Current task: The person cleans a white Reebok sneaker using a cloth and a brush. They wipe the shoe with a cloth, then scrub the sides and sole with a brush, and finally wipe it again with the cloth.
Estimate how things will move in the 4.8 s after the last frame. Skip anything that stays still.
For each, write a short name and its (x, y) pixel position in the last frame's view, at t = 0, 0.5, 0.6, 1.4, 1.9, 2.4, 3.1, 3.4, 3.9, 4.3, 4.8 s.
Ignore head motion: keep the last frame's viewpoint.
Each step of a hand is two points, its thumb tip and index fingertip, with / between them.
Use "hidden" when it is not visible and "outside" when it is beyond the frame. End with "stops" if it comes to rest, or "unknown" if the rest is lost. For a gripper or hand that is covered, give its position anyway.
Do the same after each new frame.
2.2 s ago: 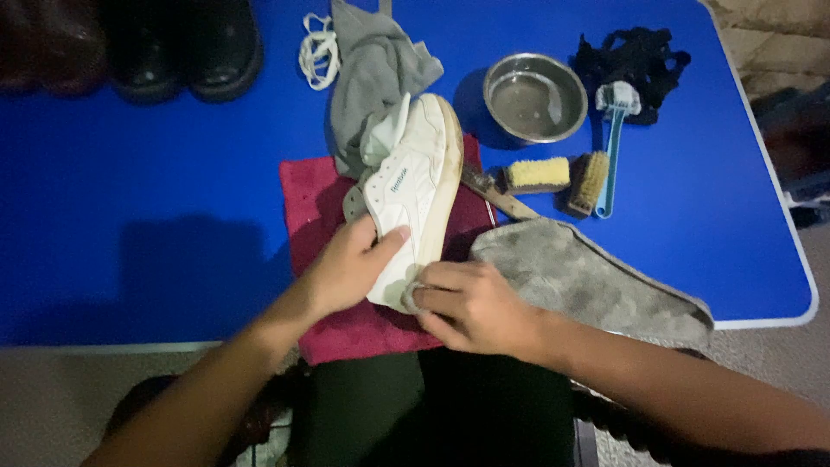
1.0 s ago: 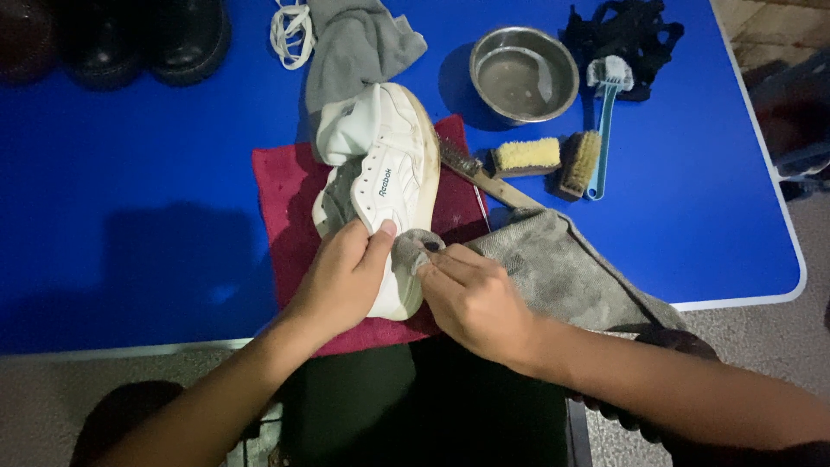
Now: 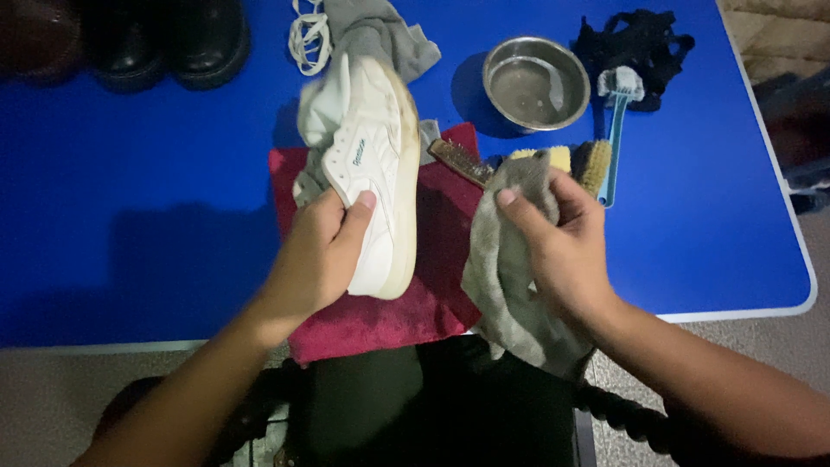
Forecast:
white Reebok sneaker: (367, 175) (395, 187) (393, 184) (362, 204) (360, 202) (355, 200) (348, 197) (347, 197) (342, 203) (357, 205) (351, 206)
stained grey-brown cloth: (512, 272) (500, 301) (499, 301) (501, 301) (511, 323) (508, 322) (516, 331) (519, 324) (516, 334) (520, 329) (529, 344)
left hand: (387, 221)/(386, 192) (398, 297)/(398, 276) (401, 296)/(397, 276) (422, 262)/(387, 267) (427, 267)/(393, 271) (422, 253)/(378, 264) (419, 251)/(386, 260) (419, 236)/(394, 244) (418, 238)/(389, 211) (432, 273)/(404, 243) (438, 289)/(415, 246)
right hand: (506, 201)/(512, 181) (453, 225)/(453, 219) (467, 211)/(463, 207) (458, 266)/(456, 260) (454, 275)/(448, 267) (452, 257)/(443, 253) (449, 269)/(435, 267) (452, 258)/(440, 253) (438, 266)/(429, 262) (458, 254)/(453, 259) (460, 274)/(462, 281)

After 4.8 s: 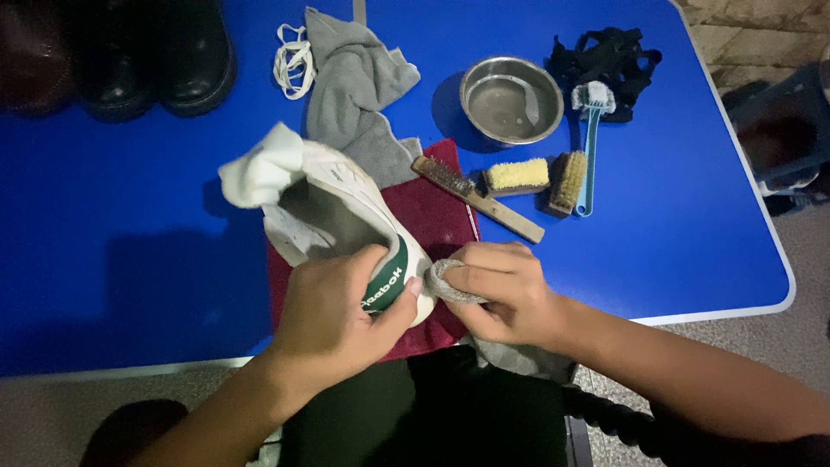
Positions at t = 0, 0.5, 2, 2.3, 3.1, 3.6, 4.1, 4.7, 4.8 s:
white Reebok sneaker: (335, 223) (315, 172) (312, 206) (237, 168) (312, 202) (308, 213) (314, 213) (345, 314) (343, 315)
stained grey-brown cloth: (508, 350) (489, 316) (460, 282) (494, 308) (457, 285) (445, 278) (450, 303) (466, 315) (464, 319)
left hand: (421, 300)/(398, 259) (415, 284)/(375, 296) (406, 283)/(387, 273) (333, 232)/(306, 242) (421, 289)/(407, 291) (393, 262)/(369, 243) (364, 264)/(305, 182) (371, 232)/(373, 224) (376, 223)/(375, 222)
right hand: (440, 284)/(443, 292) (459, 261)/(464, 254) (448, 290)/(436, 301) (411, 349)/(397, 322) (452, 271)/(451, 264) (436, 313)/(427, 290) (465, 292)/(450, 294) (443, 257)/(459, 261) (447, 248)/(456, 264)

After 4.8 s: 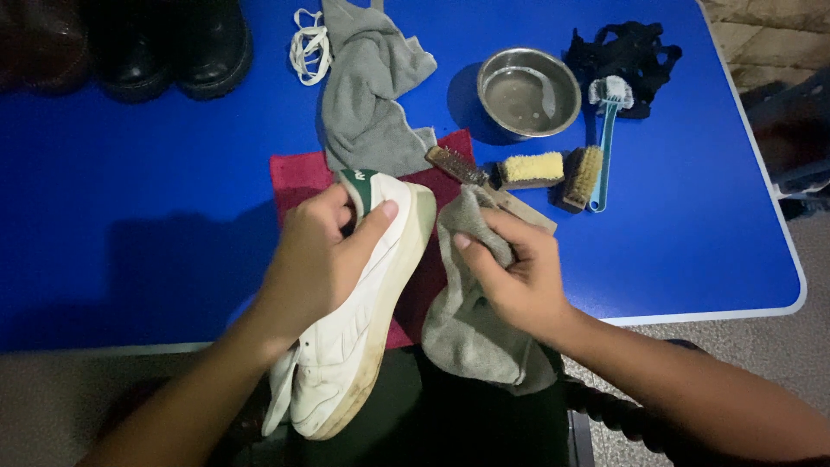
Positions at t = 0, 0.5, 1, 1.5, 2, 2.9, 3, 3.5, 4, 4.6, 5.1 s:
stained grey-brown cloth: (477, 309) (465, 308) (477, 307) (477, 311) (478, 321) (479, 319) (478, 319) (475, 320) (480, 308) (481, 310) (514, 249)
left hand: (393, 210)/(391, 210) (409, 187)/(387, 191) (421, 191)/(404, 203) (422, 190)/(406, 209) (419, 187)/(401, 205) (411, 184)/(385, 191) (412, 185)/(386, 192) (409, 181)/(383, 192) (411, 184)/(385, 191) (409, 182)/(385, 191) (421, 191)/(399, 198)
right hand: (462, 238)/(470, 254) (431, 193)/(425, 188) (440, 209)/(437, 201) (447, 220)/(440, 208) (432, 242)/(422, 223) (437, 248)/(426, 230) (437, 259)/(425, 244) (437, 252)/(432, 257) (450, 223)/(447, 226) (441, 239)/(436, 238) (539, 134)/(538, 132)

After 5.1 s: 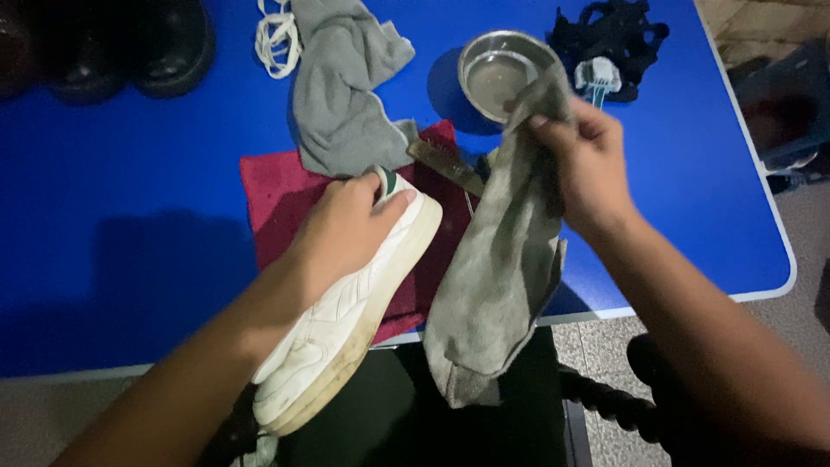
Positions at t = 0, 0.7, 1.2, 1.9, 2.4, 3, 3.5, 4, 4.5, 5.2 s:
stained grey-brown cloth: (503, 253) (516, 257) (589, 278) stops
long wooden-handled brush: (454, 170) (454, 170) (454, 170) (470, 191) (551, 69) (532, 92) (546, 73) (620, 16) (578, 64) (562, 83)
left hand: (403, 190)/(380, 198) (403, 189)/(374, 208) (383, 180)/(362, 212) (393, 191)/(380, 203) (394, 191)/(375, 212) (396, 191)/(377, 210) (397, 191)/(376, 212) (396, 188)/(360, 220) (394, 190)/(373, 214) (413, 204)/(393, 225)
right hand: (526, 124)/(525, 122) (529, 113)/(503, 86) (606, 172)/(632, 166) (507, 207)/(502, 195) (565, 104)/(559, 74) (551, 112)/(547, 105) (563, 100)/(552, 84) (620, 88)/(610, 55) (580, 121)/(575, 85) (566, 131)/(562, 102)

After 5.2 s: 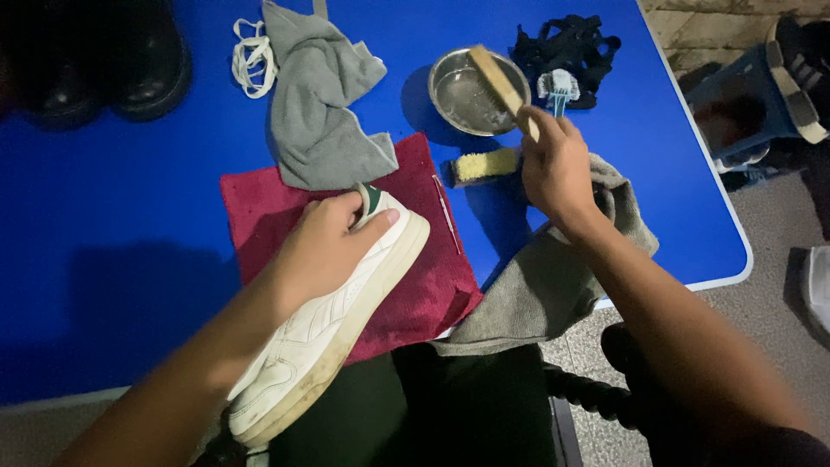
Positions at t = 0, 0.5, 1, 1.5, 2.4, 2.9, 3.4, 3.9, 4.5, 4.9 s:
white Reebok sneaker: (329, 313) (305, 303) (274, 291) (303, 290) (311, 290) (319, 290) (318, 294) (317, 293) (309, 294) (319, 296)
long wooden-handled brush: (508, 95) (453, 111) (394, 158) (429, 131) (422, 203) (433, 194) (429, 202) (413, 220) (403, 242) (424, 207)
left hand: (388, 212)/(370, 233) (344, 191)/(324, 213) (304, 169)/(285, 186) (338, 167)/(331, 207) (376, 184)/(362, 212) (382, 188)/(366, 216) stops
right hand: (531, 138)/(524, 111) (464, 169)/(455, 151) (423, 181)/(425, 179) (448, 159)/(467, 143) (433, 167)/(442, 171) (439, 160)/(454, 137) (437, 162)/(450, 139) (422, 180)/(429, 164) (398, 195)/(422, 202) (432, 162)/(443, 139)

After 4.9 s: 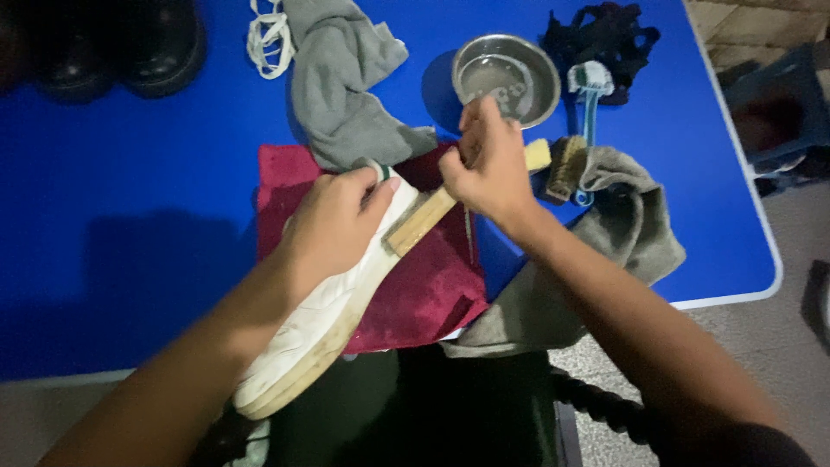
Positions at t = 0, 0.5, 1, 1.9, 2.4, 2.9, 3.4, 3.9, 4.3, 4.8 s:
long wooden-handled brush: (438, 204) (431, 221) (413, 256) (436, 227) (410, 262) (430, 222) (452, 205) (448, 210) (425, 231) (445, 208)
left hand: (394, 179)/(370, 207) (397, 190)/(371, 217) (395, 197)/(374, 222) (407, 207)/(377, 233) (397, 198)/(368, 228) (390, 189)/(363, 219) (397, 199)/(370, 227) (400, 198)/(371, 226) (387, 185)/(363, 214) (399, 196)/(371, 225)
right hand: (448, 154)/(461, 130) (442, 174)/(446, 149) (420, 200)/(427, 177) (447, 176)/(454, 152) (426, 205)/(427, 183) (450, 171)/(452, 144) (472, 158)/(478, 131) (461, 165)/(469, 146) (436, 191)/(442, 172) (458, 166)/(463, 146)

